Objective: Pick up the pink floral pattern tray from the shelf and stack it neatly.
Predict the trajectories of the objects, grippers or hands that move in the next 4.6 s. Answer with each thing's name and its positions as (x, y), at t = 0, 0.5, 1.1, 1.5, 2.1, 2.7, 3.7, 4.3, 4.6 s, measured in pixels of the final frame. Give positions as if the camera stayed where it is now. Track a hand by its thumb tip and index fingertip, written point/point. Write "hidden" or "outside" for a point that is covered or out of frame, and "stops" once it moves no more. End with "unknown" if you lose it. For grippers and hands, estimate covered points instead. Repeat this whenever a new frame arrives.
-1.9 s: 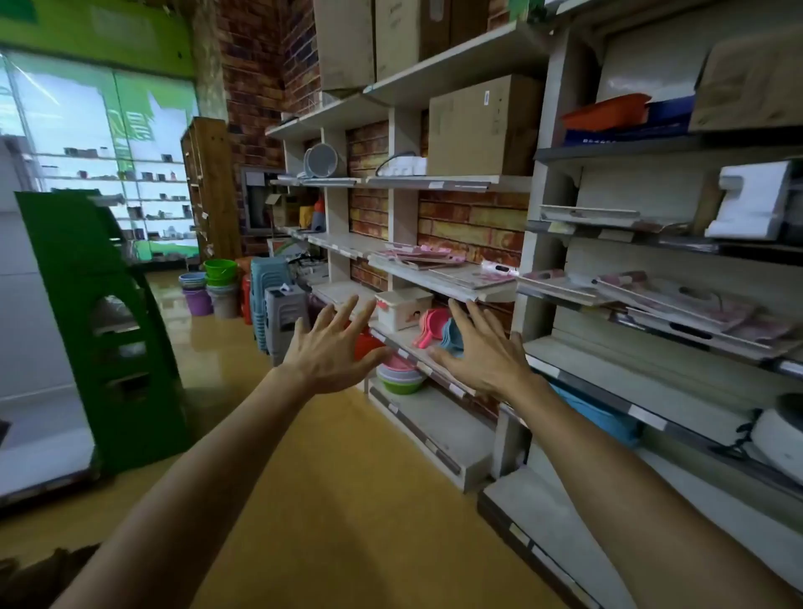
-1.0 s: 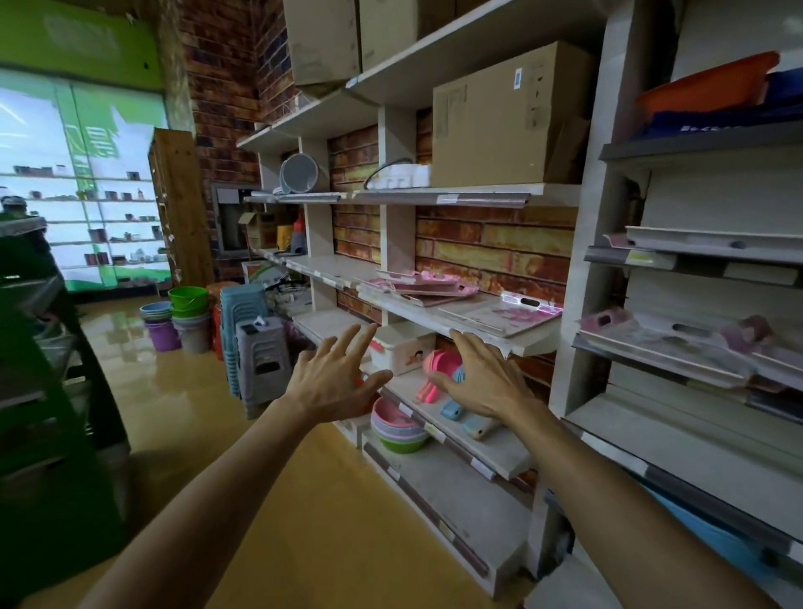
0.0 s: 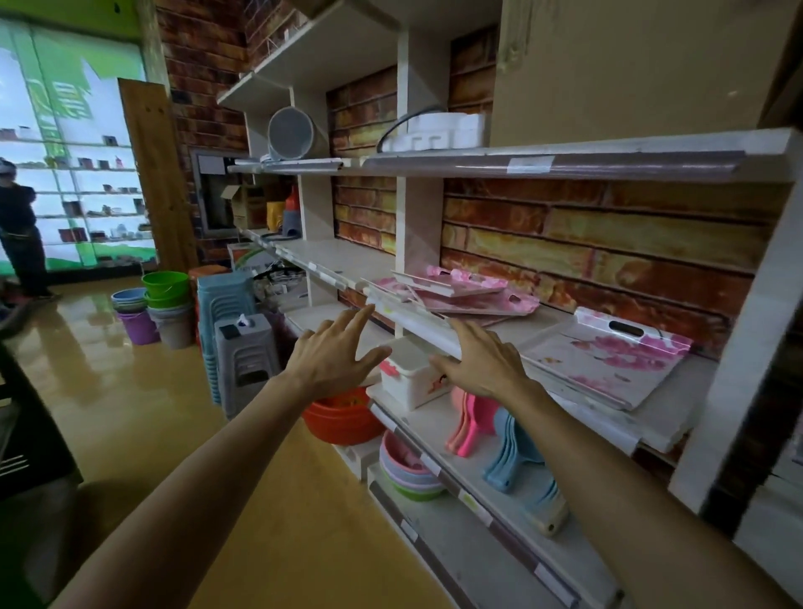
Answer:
small pink floral tray: (449, 284) (449, 284) (449, 284) (454, 289) (452, 286) (453, 259) (410, 258) (417, 278) (414, 285)
left hand: (392, 346)/(373, 297) (371, 293)/(366, 272) (405, 265)/(409, 256) (415, 269)/(421, 264) (421, 254)/(427, 256) (421, 238)/(426, 245) (392, 229)/(392, 232) (399, 256)/(400, 259) (397, 266)/(395, 270)
right hand: (430, 355)/(450, 317) (421, 290)/(437, 281) (451, 262)/(468, 265) (472, 279)/(495, 277) (469, 274)/(471, 281) (473, 244)/(464, 250) (430, 261)/(433, 263) (438, 277)/(438, 278) (442, 285)/(438, 283)

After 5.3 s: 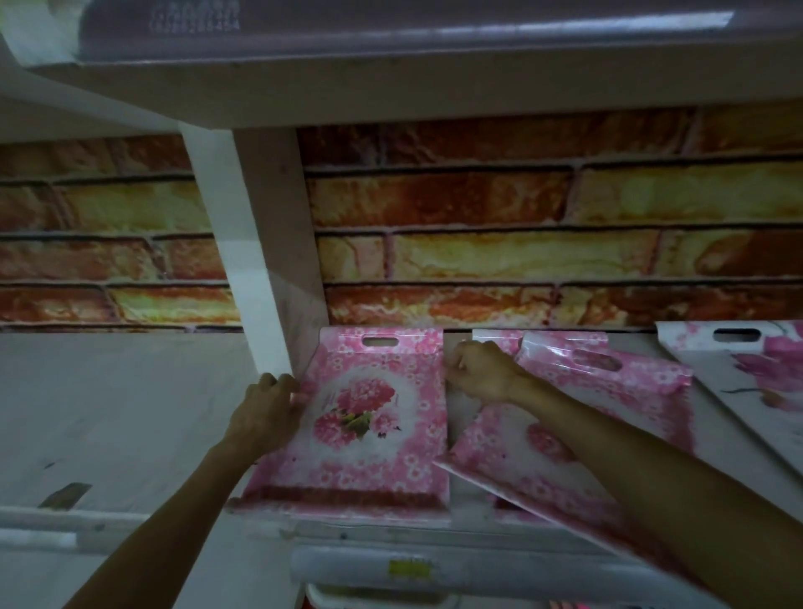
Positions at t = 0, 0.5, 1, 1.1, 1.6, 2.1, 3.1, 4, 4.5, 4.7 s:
small pink floral tray: (567, 439) (567, 439) (570, 444) (570, 442) (563, 424) (506, 366) (364, 415) stops
small pink floral tray: (508, 347) (508, 347) (508, 347) (508, 347) (508, 347) (508, 347) (508, 347) (508, 347) (508, 347) (571, 429)
left hand: (299, 400)/(290, 391) (443, 376)/(451, 381) (523, 378)/(507, 394) (530, 387)/(509, 391) (510, 351)/(516, 361) (427, 302)/(427, 309) (301, 388)/(300, 391) (363, 382)/(362, 377) (505, 437)/(486, 428) (497, 429)/(494, 424)
right hand: (454, 369)/(462, 387) (591, 379)/(587, 387) (652, 456)/(644, 462) (643, 454)/(635, 461) (646, 436)/(636, 440) (617, 368)/(622, 371) (433, 405)/(447, 420) (534, 431)/(533, 440) (643, 381)/(660, 397) (630, 391)/(652, 411)

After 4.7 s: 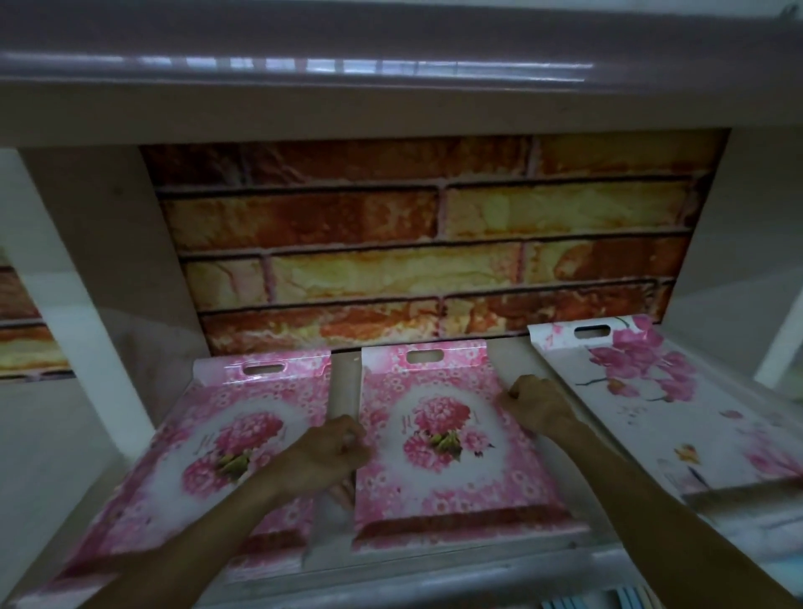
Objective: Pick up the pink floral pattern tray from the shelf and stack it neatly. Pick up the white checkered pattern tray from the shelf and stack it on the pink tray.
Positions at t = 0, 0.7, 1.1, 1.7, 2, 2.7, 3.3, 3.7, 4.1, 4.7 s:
small pink floral tray: (445, 439) (424, 379) (324, 386) (241, 442) (243, 447) (327, 373) stops
left hand: (366, 452)/(365, 447) (340, 405)/(348, 402) (217, 392)/(232, 388) (122, 456)/(135, 454) (124, 459)/(135, 463) (129, 462)/(124, 442) (327, 406)/(346, 419) (538, 425)/(560, 447) outside outside
right hand: (498, 394)/(517, 411) (496, 312)/(508, 326) (403, 337)/(419, 357) (318, 389)/(326, 409) (315, 398)/(327, 409) (318, 399)/(334, 410) (485, 379)/(498, 415) outside outside outside

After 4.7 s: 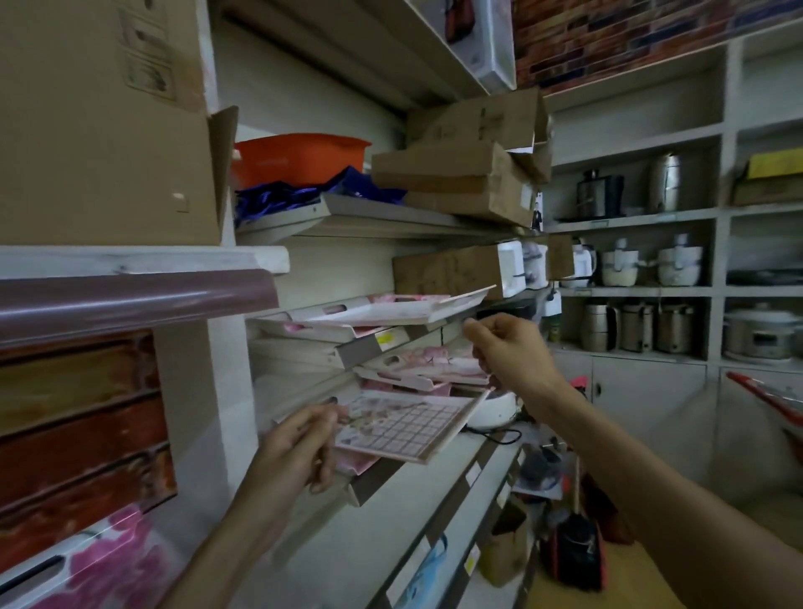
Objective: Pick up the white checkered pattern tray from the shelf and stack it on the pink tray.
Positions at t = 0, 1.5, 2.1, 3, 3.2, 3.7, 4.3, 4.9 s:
white checkered floral tray: (395, 309) (442, 310) (487, 373) (372, 549) (294, 582) outside outside outside
left hand: (330, 418)/(349, 418) (436, 325)/(424, 317) (456, 374)/(450, 369) (277, 607)/(267, 593) outside outside outside outside
right hand: (468, 321)/(468, 342) (516, 322)/(507, 326) (599, 317)/(593, 343) (435, 429)/(413, 456) (365, 445)/(342, 463) (231, 510)/(230, 513) (214, 563)/(203, 562) (223, 587)/(218, 603)

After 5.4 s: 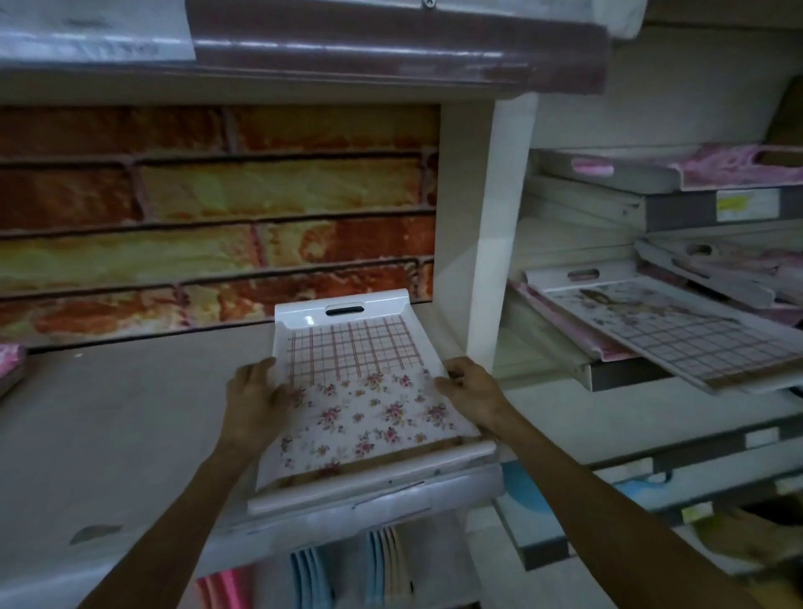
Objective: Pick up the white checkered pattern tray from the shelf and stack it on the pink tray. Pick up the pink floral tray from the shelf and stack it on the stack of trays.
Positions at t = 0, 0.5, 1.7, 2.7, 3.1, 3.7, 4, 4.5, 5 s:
white checkered floral tray: (358, 396) (327, 366) stops
large pink peony tray: (684, 167) (684, 167) (728, 150) (741, 216) (791, 317) (709, 369) (611, 375) (474, 386) (375, 355)
left hand: (280, 390)/(273, 366) (397, 302)/(418, 299) (744, 93)/(761, 96) outside outside (665, 295)/(652, 319) (547, 325)/(556, 335) (380, 346)/(391, 357) (280, 351)/(283, 368)
right hand: (438, 379)/(439, 373) (557, 291)/(549, 285) outside outside outside outside outside/(800, 356) (618, 331)/(594, 330) (456, 318)/(453, 304)

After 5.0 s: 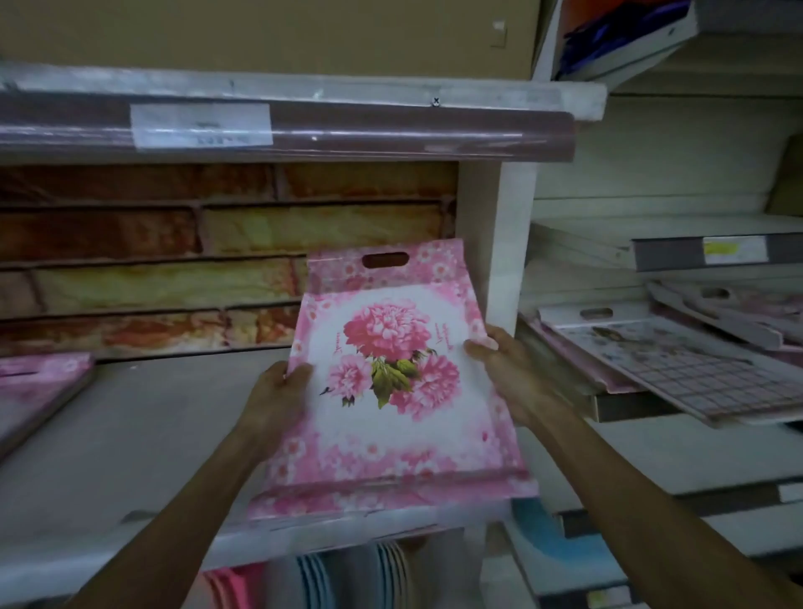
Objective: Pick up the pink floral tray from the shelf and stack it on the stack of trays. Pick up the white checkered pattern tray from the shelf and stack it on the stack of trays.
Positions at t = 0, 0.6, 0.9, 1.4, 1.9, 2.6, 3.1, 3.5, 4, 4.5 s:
large pink peony tray: (391, 377) (374, 387) (379, 398) (379, 409) stops
stained white checkered tray: (665, 362) (665, 362) (665, 362) (665, 362) (665, 362) (665, 362) (682, 364) (679, 367) (676, 405) (608, 466)
left hand: (308, 365)/(309, 381) (299, 387)/(297, 388) (304, 401)/(299, 403) (306, 412)/(299, 406) (366, 362)/(375, 356) (600, 391)/(615, 386) (654, 403)/(672, 401) (671, 353)/(671, 364) (657, 365)/(658, 369) (602, 411)/(618, 419)
right hand: (464, 343)/(462, 332) (450, 388)/(436, 362) (453, 400)/(439, 380) (448, 405)/(439, 391) (531, 348)/(521, 347) (798, 438)/(776, 373) (797, 419)/(753, 394) outside/(794, 412) outside (714, 358)/(701, 380)

